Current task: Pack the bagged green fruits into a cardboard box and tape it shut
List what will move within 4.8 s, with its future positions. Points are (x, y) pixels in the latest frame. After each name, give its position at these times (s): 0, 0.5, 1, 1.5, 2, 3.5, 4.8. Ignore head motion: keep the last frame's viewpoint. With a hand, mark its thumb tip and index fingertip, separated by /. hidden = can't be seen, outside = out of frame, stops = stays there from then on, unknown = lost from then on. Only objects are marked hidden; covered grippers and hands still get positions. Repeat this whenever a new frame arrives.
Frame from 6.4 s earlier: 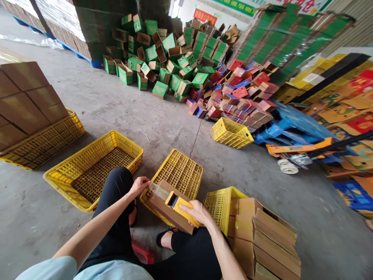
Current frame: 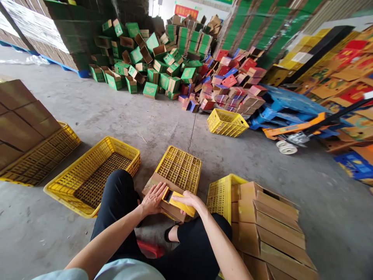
brown cardboard box: (167, 198) (166, 198) (167, 198) (167, 198) (166, 199) (161, 189) (162, 189)
yellow tape dispenser: (179, 201) (179, 201) (190, 208) (190, 208) (193, 211) (187, 206) (194, 212)
left hand: (162, 211)/(167, 188) (162, 211)/(167, 187) (162, 211)/(167, 188) (169, 221)/(175, 194) (168, 221)/(175, 194) (168, 212)/(174, 189) (175, 223)/(182, 198)
right hand: (172, 197)/(179, 205) (174, 197)/(179, 206) (185, 202)/(191, 213) (186, 202)/(190, 212) (189, 205)/(194, 216) (184, 200)/(188, 210) (190, 207)/(194, 216)

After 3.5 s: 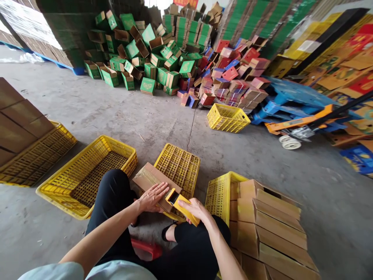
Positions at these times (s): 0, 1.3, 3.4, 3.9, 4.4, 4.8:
brown cardboard box: (156, 189) (158, 189) hidden hidden (165, 203) (161, 201)
yellow tape dispenser: (182, 206) (189, 213) (190, 216) (204, 226) (184, 212) (178, 206)
left hand: (163, 212)/(170, 188) (170, 224)/(178, 198) unknown
right hand: (179, 200)/(183, 210) (185, 207)/(189, 217) (186, 210)/(190, 221) (198, 221)/(207, 229) (179, 206)/(188, 216) (172, 201)/(180, 210)

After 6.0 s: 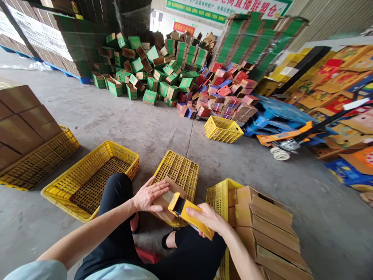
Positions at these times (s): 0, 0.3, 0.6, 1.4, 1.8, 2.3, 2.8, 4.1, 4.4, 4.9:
brown cardboard box: (167, 199) (163, 197) (165, 198) (165, 196) (165, 197) (166, 199) (160, 198) (168, 205) (169, 206) (171, 207)
yellow tape dispenser: (190, 215) (198, 218) (199, 219) (195, 219) (198, 223) (195, 222) (184, 217) (166, 198) (167, 200) (173, 202)
left hand: (161, 209)/(168, 187) (158, 206)/(165, 186) (157, 213)/(167, 190) (168, 229)/(180, 198) (168, 229)/(179, 198) (172, 228)/(181, 199) (155, 178)/(158, 183) (150, 212)/(155, 192) (151, 218)/(156, 193) (150, 221)/(156, 193)
right hand: (186, 208)/(194, 219) (193, 210)/(202, 221) (194, 211)/(202, 224) (193, 213)/(198, 223) (195, 216)/(200, 227) (191, 217)/(197, 227) (182, 213)/(185, 219) (159, 197)/(167, 203) (160, 198)/(167, 204) (167, 201)/(174, 206)

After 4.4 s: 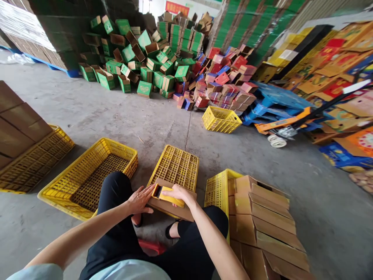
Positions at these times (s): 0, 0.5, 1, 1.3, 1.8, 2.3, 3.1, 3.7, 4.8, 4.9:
yellow tape dispenser: (168, 195) (175, 197) (178, 198) (172, 193) (176, 199) (176, 199) (180, 201) (181, 206) stops
left hand: (154, 214)/(158, 189) (153, 216)/(158, 189) (163, 217)/(166, 190) (158, 205)/(164, 185) (158, 208)/(163, 186) (162, 214)/(166, 188) (166, 214)/(170, 188) (163, 215)/(170, 190) (160, 213)/(168, 189) (160, 214)/(169, 190)
right hand: (162, 194)/(169, 199) (169, 197)/(176, 202) (173, 195)/(179, 202) (169, 190)/(175, 198) (172, 196)/(176, 202) (172, 195)/(177, 203) (176, 197)/(181, 205) (177, 199)/(182, 209) (174, 198)/(178, 208) (175, 199)/(179, 209)

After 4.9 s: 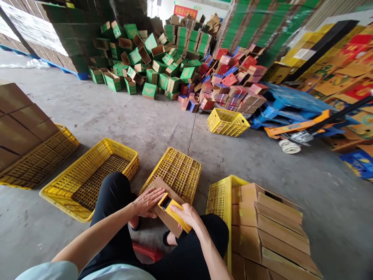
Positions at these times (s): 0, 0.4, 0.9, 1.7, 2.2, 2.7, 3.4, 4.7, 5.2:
brown cardboard box: (167, 207) (167, 207) (167, 208) (165, 208) (158, 198) stops
yellow tape dispenser: (175, 212) (180, 216) (182, 218) (182, 217) (171, 204) (169, 204) (176, 211) (181, 215) (183, 218)
left hand: (156, 219)/(166, 194) (157, 219)/(167, 195) (161, 220)/(171, 200) (157, 185)/(156, 186) (145, 178)/(145, 179) (156, 211)/(161, 190) (158, 214)/(163, 193) (165, 225)/(172, 199) (164, 225)/(171, 200)
right hand: (172, 205)/(175, 216) (177, 210)/(182, 221) (179, 210)/(183, 222) (178, 213)/(185, 201) (167, 202)/(173, 191) (166, 198)/(170, 208) (173, 206)/(176, 215) (178, 211)/(182, 220) (180, 212)/(184, 223)

